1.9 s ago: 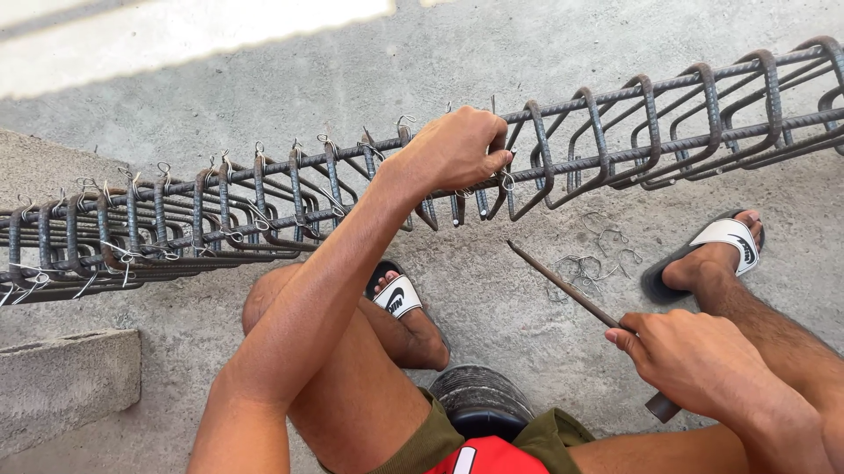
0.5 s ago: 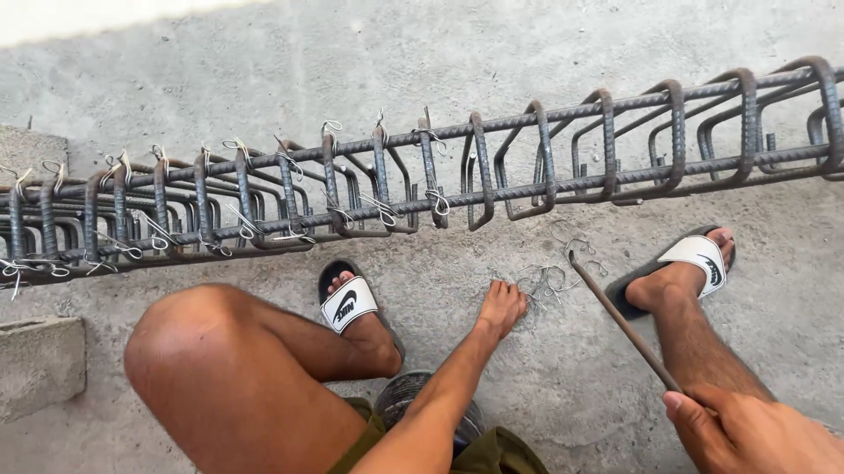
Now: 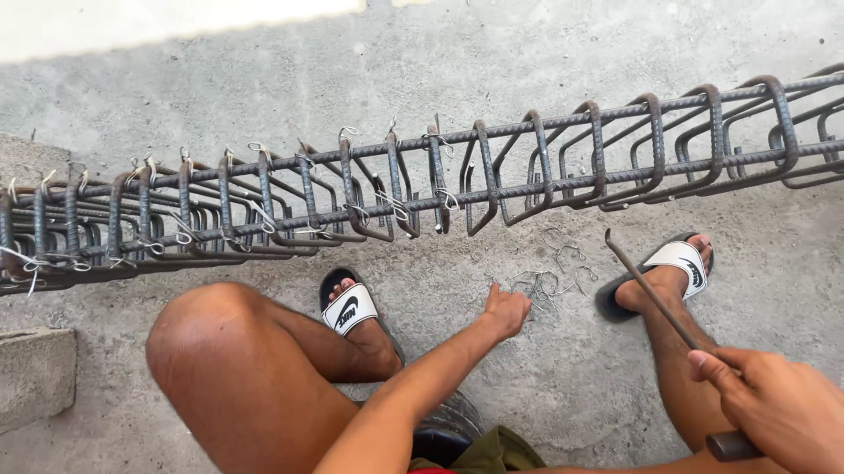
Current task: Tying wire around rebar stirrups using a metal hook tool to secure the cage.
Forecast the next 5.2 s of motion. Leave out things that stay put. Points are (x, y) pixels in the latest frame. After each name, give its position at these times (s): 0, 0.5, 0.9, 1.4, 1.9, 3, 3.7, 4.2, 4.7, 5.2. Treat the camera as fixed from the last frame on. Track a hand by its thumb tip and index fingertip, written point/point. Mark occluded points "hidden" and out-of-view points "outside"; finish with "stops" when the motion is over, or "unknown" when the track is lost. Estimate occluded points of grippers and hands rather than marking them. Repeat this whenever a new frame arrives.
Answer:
T-handled metal hook tool: (675, 329) (695, 289) (754, 273) (639, 191) (604, 128) (580, 100) stops
piece of tie wire: (530, 298) (539, 303) (536, 342) (510, 77) (513, 91) (541, 104) (544, 134) (542, 154) (534, 162) (521, 191)
left hand: (519, 306)/(516, 321) (535, 313)/(535, 311) (504, 322)/(505, 330) (478, 144)/(481, 139) (484, 155)/(492, 152) (524, 139)/(510, 127) (525, 125)/(532, 156) (525, 142)/(533, 173) (522, 153)/(519, 182) (510, 197)/(505, 228)
right hand: (699, 359)/(705, 392) (720, 329)/(716, 363) (767, 313)/(748, 337) (656, 249)/(665, 271) (622, 187)/(632, 150) (560, 147)/(547, 154) (542, 175)/(537, 166) (550, 188)/(555, 193) (537, 188)/(548, 190) (573, 198)/(544, 183)

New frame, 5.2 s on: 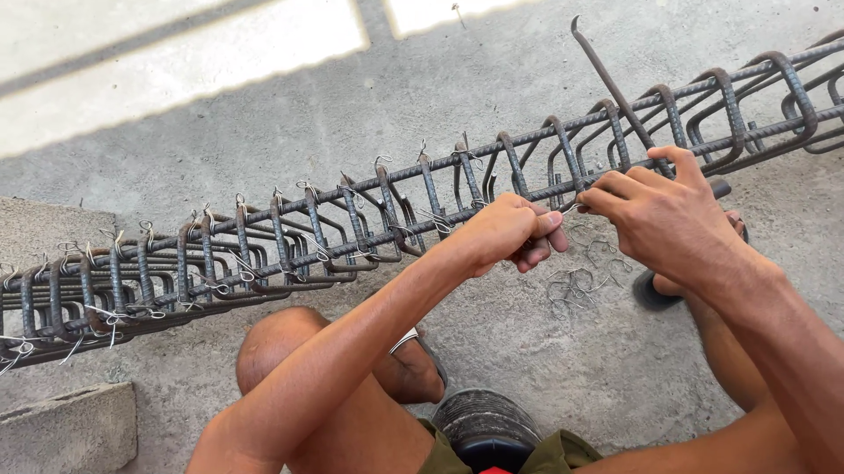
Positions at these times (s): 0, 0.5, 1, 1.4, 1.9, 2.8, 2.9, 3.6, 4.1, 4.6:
piece of tie wire: (567, 208) (578, 191) (580, 221) (567, 218) (560, 210) (557, 204) (553, 207) (544, 218) (529, 219) (551, 206)
left hand: (556, 216)/(556, 248) (555, 178)/(586, 218) (566, 214)/(539, 249) (555, 208)/(525, 251) (553, 201)/(540, 249) (540, 195)/(524, 225) (537, 195)/(521, 225) (529, 211)/(528, 241) (516, 225)/(514, 242) (537, 195)/(539, 223)
right hand: (622, 209)/(589, 198) (627, 201)/(588, 169) (649, 197)/(605, 191) (571, 239)/(582, 208) (567, 199)/(594, 215) (603, 198)/(588, 184) (603, 204)/(591, 198) (588, 220)/(578, 209) (569, 233)/(561, 229) (560, 200)/(592, 189)

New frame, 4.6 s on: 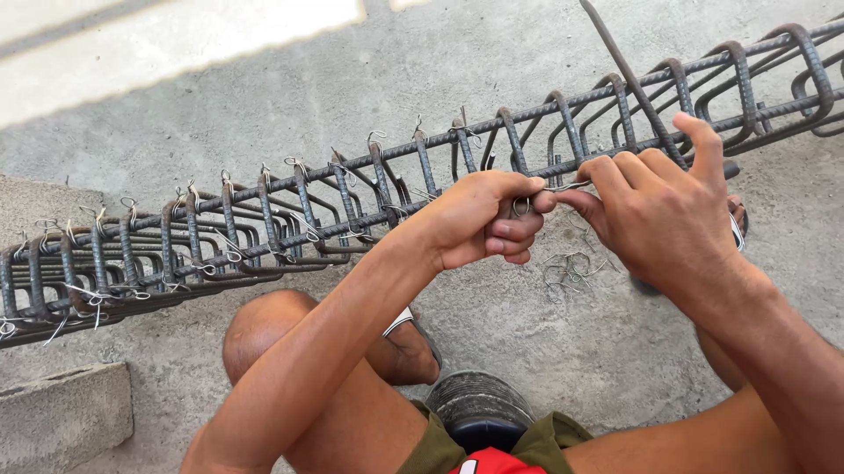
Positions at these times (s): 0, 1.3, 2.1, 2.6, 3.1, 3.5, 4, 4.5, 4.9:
piece of tie wire: (554, 188) (564, 155) (547, 152) (552, 151) (537, 176) (538, 171) (540, 182) (542, 204) (534, 203)
left hand: (539, 176)/(540, 207) (554, 141)/(531, 145) (520, 129)/(561, 95) (536, 139)/(535, 140) (522, 128)/(502, 186) (511, 132)/(507, 189) (521, 145)/(516, 201) (538, 165)/(519, 221) (539, 152)/(524, 208)
right hand: (563, 182)/(598, 171) (606, 194)/(579, 199) (592, 203)/(566, 219) (581, 200)/(569, 211) (573, 202)/(582, 207) (576, 179)/(588, 193) (573, 195)/(570, 182) (580, 225)/(564, 232) (558, 216)/(552, 228)

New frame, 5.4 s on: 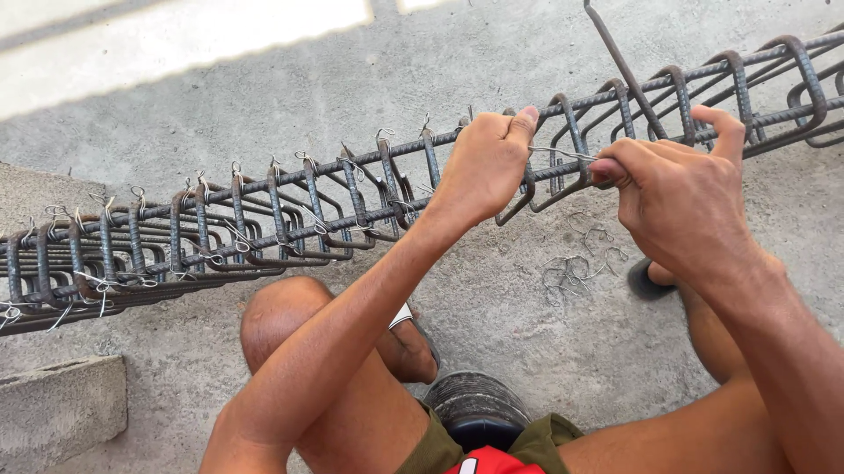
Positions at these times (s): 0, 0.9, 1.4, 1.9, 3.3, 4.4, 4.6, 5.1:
piece of tie wire: (554, 151) (553, 143) (561, 145) (555, 146) (587, 149) (583, 147) (553, 160) (510, 138)
left hand: (530, 111)/(517, 170) (516, 102)/(500, 153) (529, 109)/(518, 157) (525, 104)/(517, 153) (572, 130)/(572, 151) (531, 55)/(511, 79) (511, 93)/(493, 110) (497, 97)/(483, 101)
right hand: (609, 157)/(599, 171) (610, 159)/(630, 150) (613, 144)/(650, 169) (608, 155)/(636, 180) (625, 165)/(630, 165) (641, 161)/(649, 164) (592, 158)/(601, 165) (545, 144)/(557, 145)

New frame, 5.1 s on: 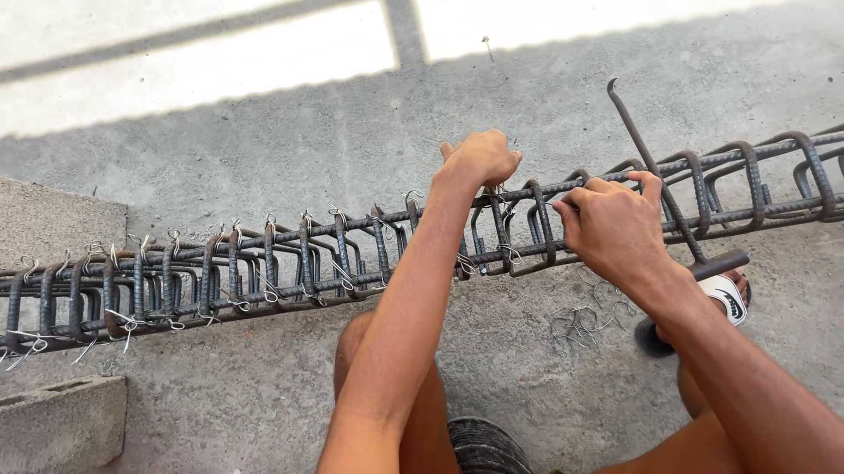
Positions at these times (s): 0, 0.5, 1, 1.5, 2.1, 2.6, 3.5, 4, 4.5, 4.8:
piece of tie wire: (525, 195) (525, 197) (523, 192) (528, 189) (519, 187) (520, 189) (539, 189) (550, 182) (556, 172) (551, 169)
left hand: (514, 156)/(499, 155) (499, 169)/(496, 171) (498, 163)/(494, 165) (511, 152)/(509, 151) (504, 162)/(510, 162) (511, 159)/(510, 161) (528, 194)/(517, 172) (555, 188)/(517, 173) (555, 171)/(520, 183) (552, 158)/(523, 152)
right hand: (559, 206)/(570, 207) (559, 204)/(568, 206) (561, 204)/(568, 208) (560, 197)/(569, 203) (555, 202)/(566, 206) (551, 209)/(560, 208) (555, 189)/(562, 186) (565, 177)/(557, 176) (648, 192)/(656, 177) (656, 206)/(681, 190)

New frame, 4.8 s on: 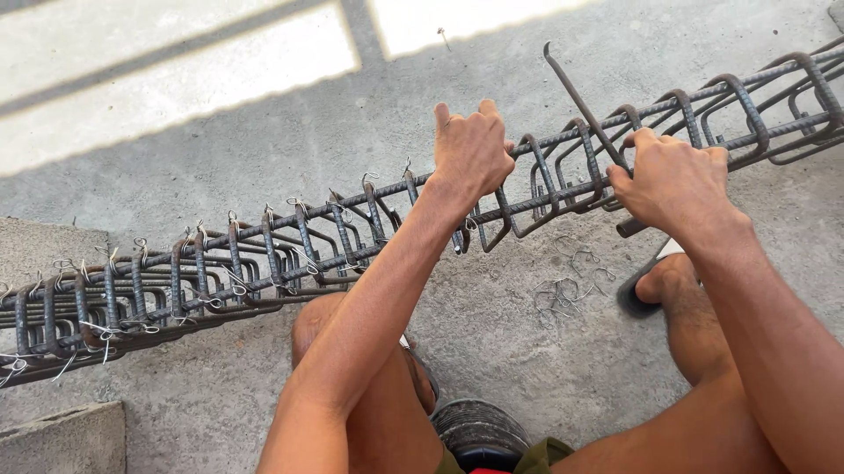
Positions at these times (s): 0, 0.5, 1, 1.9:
left hand: (511, 137)/(483, 134) (495, 144)/(491, 115) (497, 135)/(488, 144) (483, 139)/(475, 141)
right hand: (615, 170)/(638, 152) (619, 170)/(636, 168) (619, 168)/(636, 171) (614, 160)/(635, 164)

